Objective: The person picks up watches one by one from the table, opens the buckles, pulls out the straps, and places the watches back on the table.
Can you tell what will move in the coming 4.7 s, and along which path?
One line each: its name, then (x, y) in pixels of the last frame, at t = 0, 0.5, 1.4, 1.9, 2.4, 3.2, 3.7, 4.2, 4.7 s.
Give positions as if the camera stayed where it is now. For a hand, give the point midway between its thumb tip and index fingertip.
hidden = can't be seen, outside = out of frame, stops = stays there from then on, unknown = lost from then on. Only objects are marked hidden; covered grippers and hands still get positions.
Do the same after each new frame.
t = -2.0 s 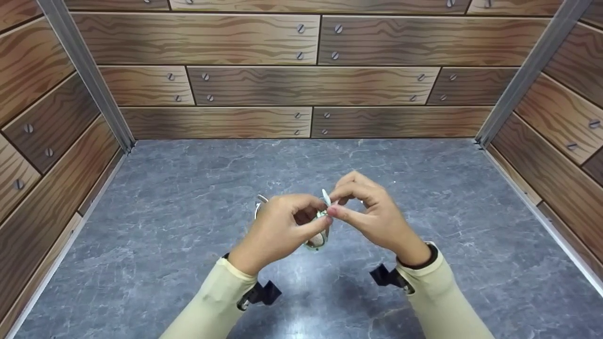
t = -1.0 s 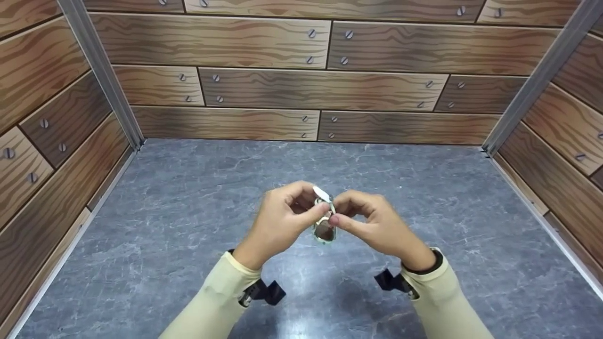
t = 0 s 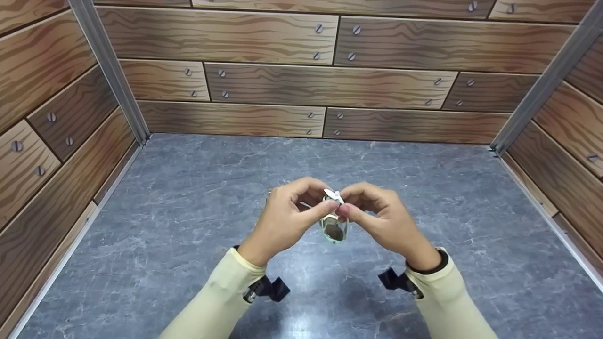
mint green wristwatch: (334, 221) (335, 221) (326, 215) (321, 217) (298, 229) (300, 219) stops
left hand: (343, 204) (342, 203) (328, 193) (323, 196) (302, 199) (306, 202) (304, 195) (301, 189) (311, 209)
right hand: (347, 209) (347, 210) (354, 196) (347, 193) (324, 197) (319, 199) (331, 194) (369, 201) (349, 216)

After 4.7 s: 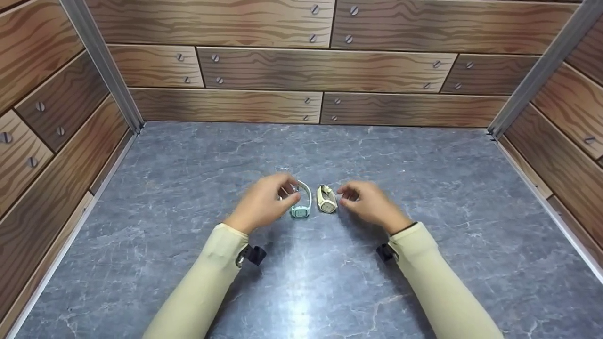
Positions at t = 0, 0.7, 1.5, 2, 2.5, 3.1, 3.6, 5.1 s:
pale yellow wristwatch: (327, 200) (324, 199) (336, 179) (341, 175) (340, 186) (345, 197) (347, 203) (339, 206)
left hand: (309, 195) (317, 205) (321, 191) (326, 179) (330, 188) (340, 195) (344, 200) (343, 200)
right hand: (347, 202) (340, 213) (349, 197) (350, 197) (345, 205) (348, 188) (350, 197) (342, 203)

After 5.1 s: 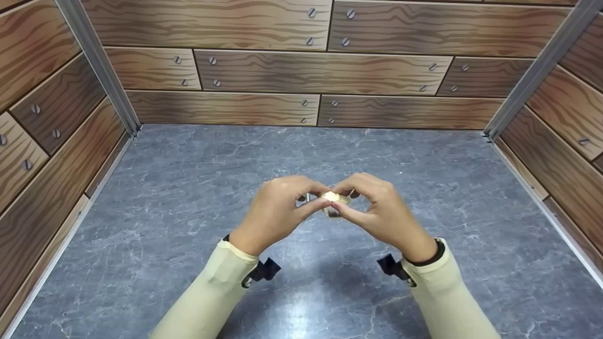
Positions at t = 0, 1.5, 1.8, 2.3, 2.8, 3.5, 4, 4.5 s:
right hand: (339, 205) (343, 209) (341, 211) (345, 205) (341, 213) (350, 199) (345, 202) (345, 202)

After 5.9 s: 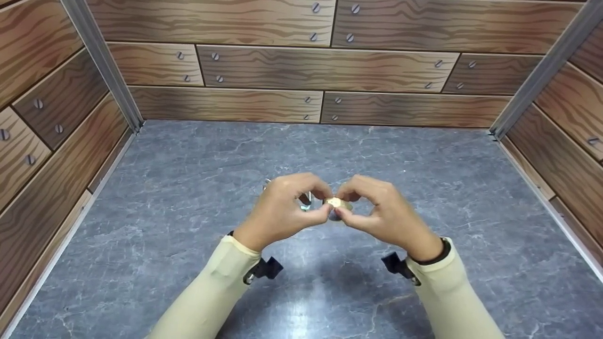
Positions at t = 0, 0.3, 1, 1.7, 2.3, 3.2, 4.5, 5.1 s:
left hand: (337, 207) (340, 204) (343, 207) (342, 209) (341, 206) (342, 209) (340, 193) (340, 191)

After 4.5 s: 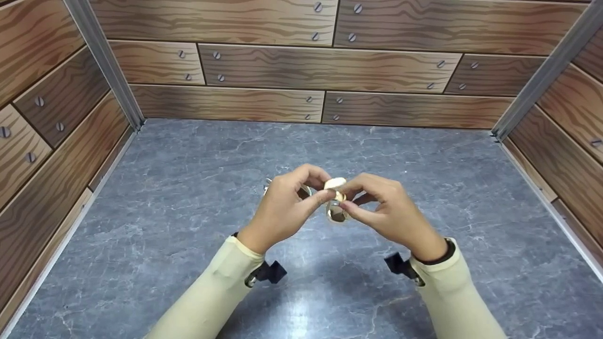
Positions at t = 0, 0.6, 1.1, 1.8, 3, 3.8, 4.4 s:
pale yellow wristwatch: (336, 200) (336, 207) (343, 213) (345, 215) (341, 225) (342, 225) (341, 218)
left hand: (341, 193) (341, 192) (345, 194) (345, 206) (352, 219) (350, 219) (349, 211)
right hand: (347, 204) (348, 205) (349, 204) (355, 206) (353, 224) (353, 223) (350, 216)

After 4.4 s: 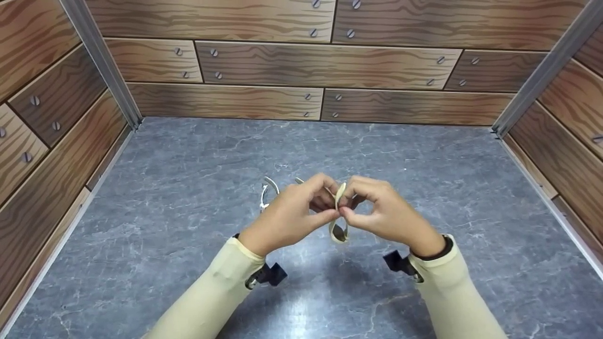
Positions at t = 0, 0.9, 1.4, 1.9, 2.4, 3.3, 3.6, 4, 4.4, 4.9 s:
pale yellow wristwatch: (339, 217) (338, 206) (342, 200) (342, 197) (342, 198) (337, 203) (336, 203) (340, 201) (333, 208) (333, 205)
left hand: (348, 209) (342, 198) (352, 190) (347, 204) (344, 205) (347, 198) (346, 204) stops
right hand: (349, 214) (350, 206) (350, 200) (350, 198) (351, 198) (348, 202) (349, 199) (353, 197) (347, 201) (353, 195)

